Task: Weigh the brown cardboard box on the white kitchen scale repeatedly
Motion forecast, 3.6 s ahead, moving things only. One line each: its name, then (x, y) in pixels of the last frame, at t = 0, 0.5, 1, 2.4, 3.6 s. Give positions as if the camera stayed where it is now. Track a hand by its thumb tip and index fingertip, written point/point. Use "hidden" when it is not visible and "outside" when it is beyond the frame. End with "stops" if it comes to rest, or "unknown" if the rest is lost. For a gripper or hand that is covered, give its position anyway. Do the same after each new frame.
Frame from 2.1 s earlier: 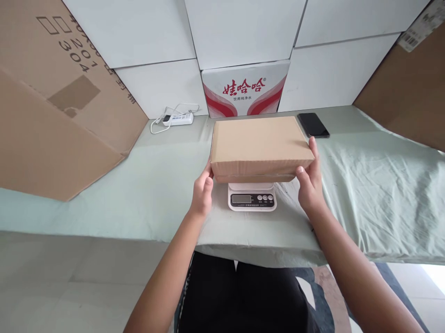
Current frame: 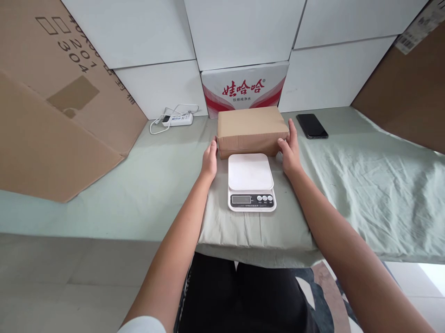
brown cardboard box: (252, 132) (253, 132) (262, 147) (266, 105) (253, 131)
left hand: (213, 138)/(220, 135) (218, 140)/(228, 138) (211, 174)/(223, 157) (200, 135)/(216, 123) (210, 137)/(213, 134)
right hand: (277, 141)/(287, 119) (273, 142)/(284, 118) (296, 179)/(318, 143) (304, 136)/(325, 86) (280, 139)/(294, 117)

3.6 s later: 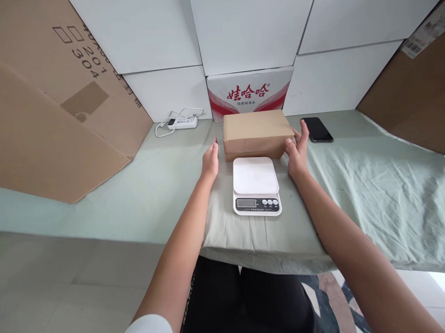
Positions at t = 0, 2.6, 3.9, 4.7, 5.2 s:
brown cardboard box: (257, 135) (257, 135) (264, 157) (261, 122) (253, 134)
left hand: (215, 141)/(217, 137) (220, 138)/(234, 139) (214, 172)/(228, 165) (211, 133)/(228, 133) (217, 134)/(227, 138)
right hand: (285, 143)/(299, 121) (287, 142)/(289, 123) (300, 177)/(308, 148) (295, 138)/(302, 110) (281, 139)/(284, 123)

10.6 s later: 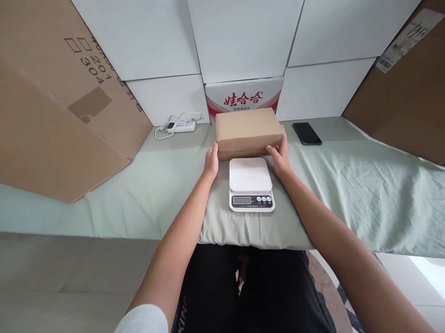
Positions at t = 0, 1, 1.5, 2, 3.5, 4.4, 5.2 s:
brown cardboard box: (248, 133) (253, 158) stops
left hand: (214, 139)/(224, 139) (211, 174)/(221, 163) (211, 174)/(222, 163) (203, 173)/(209, 159) (206, 170)/(207, 163) (200, 168)/(203, 159) (196, 168)/(204, 157)
right hand: (264, 145)/(274, 124) (278, 176)/(291, 149) (280, 176)/(294, 150) (300, 169)/(304, 150) (293, 161)/(286, 154) (291, 164)/(282, 163) (293, 162)/(292, 174)

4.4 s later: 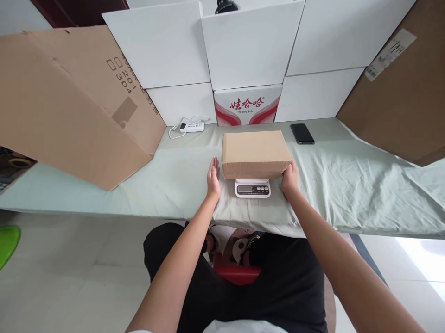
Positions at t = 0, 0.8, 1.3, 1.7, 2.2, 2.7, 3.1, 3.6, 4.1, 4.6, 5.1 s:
brown cardboard box: (255, 154) (255, 154) (255, 154) (255, 154) (255, 154) (252, 128) (252, 136) stops
left hand: (212, 164)/(213, 157) (210, 164)/(214, 155) (211, 164)/(216, 155) (212, 163)/(217, 155) (217, 167)/(220, 154) (214, 140)/(221, 131) (219, 140)/(228, 136) stops
right hand: (286, 161)/(279, 161) (287, 160)/(286, 169) (283, 164)/(283, 168) (285, 162)/(287, 164) (296, 157)/(289, 151) (271, 145)/(284, 121) (269, 144)/(276, 129) stops

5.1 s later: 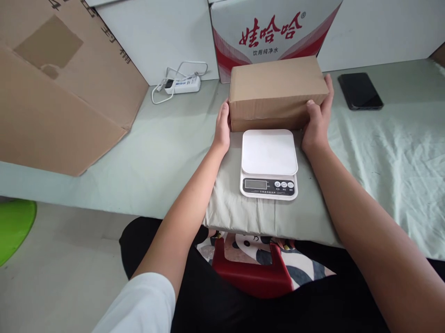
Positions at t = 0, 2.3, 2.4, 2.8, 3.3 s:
brown cardboard box: (277, 94) (278, 93) (278, 92) (290, 112) (290, 124)
left hand: (220, 98)/(235, 95) (215, 101)/(230, 94) (217, 100)/(233, 93) (216, 133)/(235, 114) (221, 149)/(234, 127)
right hand: (306, 105)/(322, 77) (306, 108)/(319, 81) (304, 104)/(317, 80) (335, 142)/(367, 89) (325, 158)/(344, 118)

